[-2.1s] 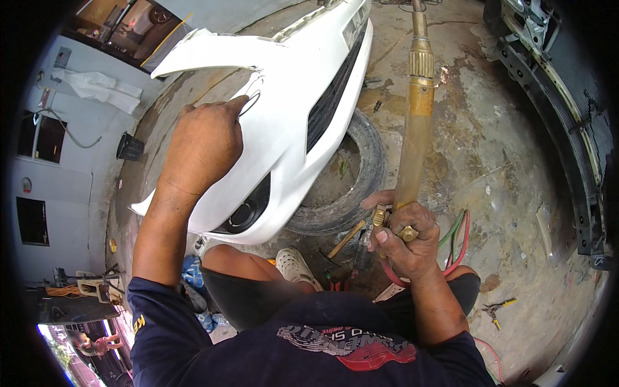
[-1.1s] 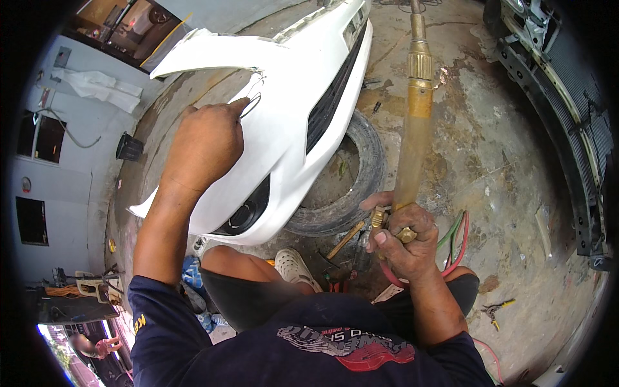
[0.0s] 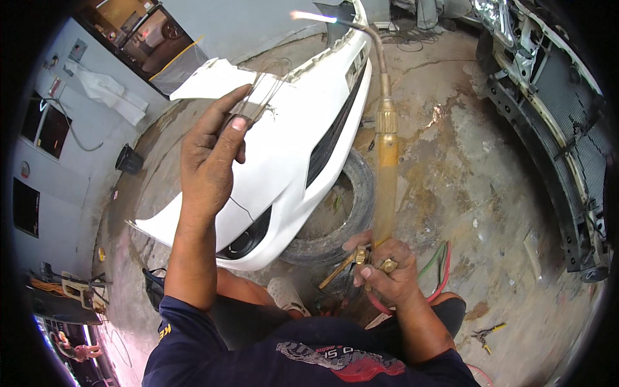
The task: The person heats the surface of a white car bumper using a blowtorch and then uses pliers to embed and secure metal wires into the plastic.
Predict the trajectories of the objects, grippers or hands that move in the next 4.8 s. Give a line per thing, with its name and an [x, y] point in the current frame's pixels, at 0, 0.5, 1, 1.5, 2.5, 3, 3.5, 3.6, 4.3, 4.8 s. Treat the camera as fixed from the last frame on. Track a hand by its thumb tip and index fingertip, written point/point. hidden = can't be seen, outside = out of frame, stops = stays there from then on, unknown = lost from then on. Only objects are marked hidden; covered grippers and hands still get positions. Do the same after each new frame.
brass gas blowtorch: [388, 150] [393, 150] [391, 153] [403, 148] [409, 161] [412, 163] stops
looped bundle of metal wire: [257, 99] [271, 89] [271, 85] [256, 96] [223, 134] stops
left hand: [245, 119]/[247, 92] [252, 114]/[256, 87] [252, 110]/[255, 85] [228, 119]/[235, 96] [213, 144]/[223, 135] [215, 146]/[223, 137] [215, 146]/[219, 140] stops
right hand: [362, 268]/[374, 266] [364, 269]/[376, 270] [364, 269]/[377, 271] [368, 270]/[382, 268] [376, 262]/[388, 262] stops

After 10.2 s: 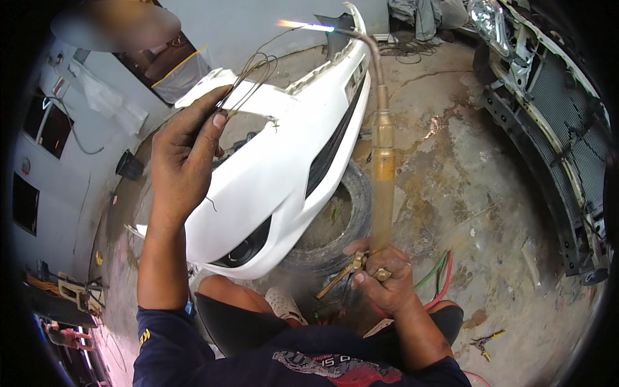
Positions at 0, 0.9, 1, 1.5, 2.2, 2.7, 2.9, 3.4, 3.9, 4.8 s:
brass gas blowtorch: [383, 159] [377, 164] [383, 163] [395, 175] [395, 178] [397, 177] [399, 177] [397, 177] [393, 177] [467, 225]
looped bundle of metal wire: [246, 82] [251, 87] [241, 91] [235, 158] [248, 150] [251, 145] [256, 147] [256, 145] [257, 145] [324, 223]
left hand: [222, 120]/[224, 96] [223, 125]/[226, 96] [213, 130]/[216, 102] [216, 173]/[223, 154] [228, 164]/[237, 149] [228, 156]/[237, 144] [232, 159]/[239, 147] [233, 159]/[242, 146] [237, 157]/[245, 144] [313, 241]/[321, 219]
right hand: [355, 277]/[365, 272] [355, 280]/[364, 274] [358, 274]/[370, 275] [362, 274]/[371, 270] [362, 274]/[373, 271] [364, 272]/[374, 273] [365, 271]/[376, 273] [364, 272]/[375, 273] [362, 271]/[374, 272] [459, 262]/[462, 249]

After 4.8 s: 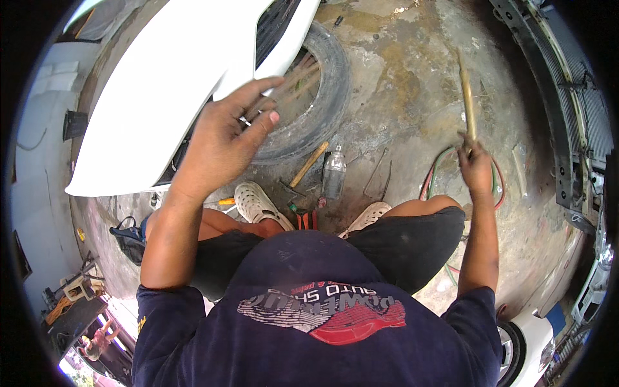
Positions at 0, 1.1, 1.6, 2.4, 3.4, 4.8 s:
brass gas blowtorch: [469, 108] [433, 157] stops
looped bundle of metal wire: [285, 89] [382, 73] [348, 59] [379, 109] [364, 117] hidden
red-handled pliers: [307, 219] [307, 219] [307, 219] [305, 241] [300, 231] [323, 92]
left hand: [272, 118]/[279, 83] [380, 83]/[380, 64] [360, 67]/[361, 60] [376, 124]/[380, 122] [349, 123]/[355, 116] [277, 53]/[278, 41]
right hand: [459, 150]/[462, 135] [351, 153]/[344, 156] [338, 144]/[342, 163] [306, 231]/[297, 217] [320, 243]/[318, 240] [335, 134]/[326, 93]

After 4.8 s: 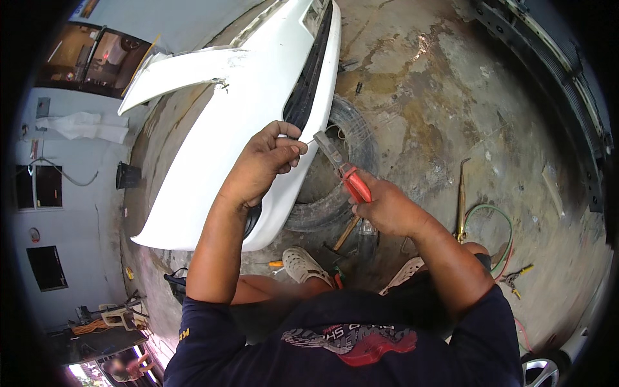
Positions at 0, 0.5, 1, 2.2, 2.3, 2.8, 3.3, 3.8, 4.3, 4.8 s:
red-handled pliers: [345, 170] [351, 163] [352, 162] [359, 164] [357, 165] [358, 168] [376, 159] [400, 165] [403, 172] [348, 156]
short piece of metal wire: [309, 142] [319, 150] [318, 152] [321, 130] [322, 131] [319, 133] [329, 131] [217, 91] [229, 85] [275, 111]
left hand: [298, 148]/[299, 136] [317, 158]/[324, 155] [318, 156]/[327, 151] [305, 145]/[315, 142] [306, 147]/[316, 143] [308, 138]/[319, 140] [324, 136]/[328, 143] [213, 104]/[211, 100] [221, 95]/[222, 87] [269, 122]/[270, 112]
right hand: [356, 207]/[347, 171] [356, 197]/[355, 165] [354, 194]/[352, 162] [359, 194]/[357, 178] [360, 196]/[357, 180] [360, 201]/[345, 184] [373, 188]/[364, 176] [408, 184]/[407, 177] [409, 190]/[410, 185] [354, 186]/[343, 160]

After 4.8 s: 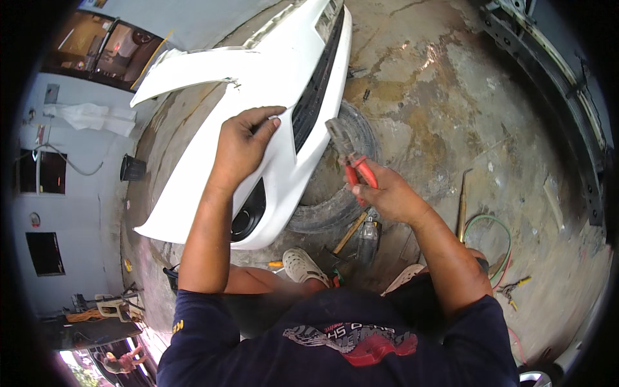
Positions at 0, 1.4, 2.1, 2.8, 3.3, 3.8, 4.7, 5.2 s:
red-handled pliers: [352, 160] [346, 175] [341, 180] [346, 175] [342, 168] [346, 167] [338, 185] [337, 184]
short piece of metal wire: [283, 112] [306, 155] [235, 95] [245, 82] [313, 119] [322, 125] [291, 147] [231, 79]
left hand: [277, 123]/[279, 114] [298, 169]/[301, 158] [232, 102]/[229, 99] [237, 87]/[234, 81] [302, 130]/[301, 126] [312, 134]/[309, 131] [288, 150]/[291, 145] [226, 82]/[222, 82]
right hand: [356, 189]/[347, 164] [352, 198]/[348, 170] [340, 210]/[342, 197] [347, 203]/[348, 181] [341, 200]/[344, 166] [345, 197]/[350, 164] [344, 214]/[323, 188] [341, 210]/[324, 189]

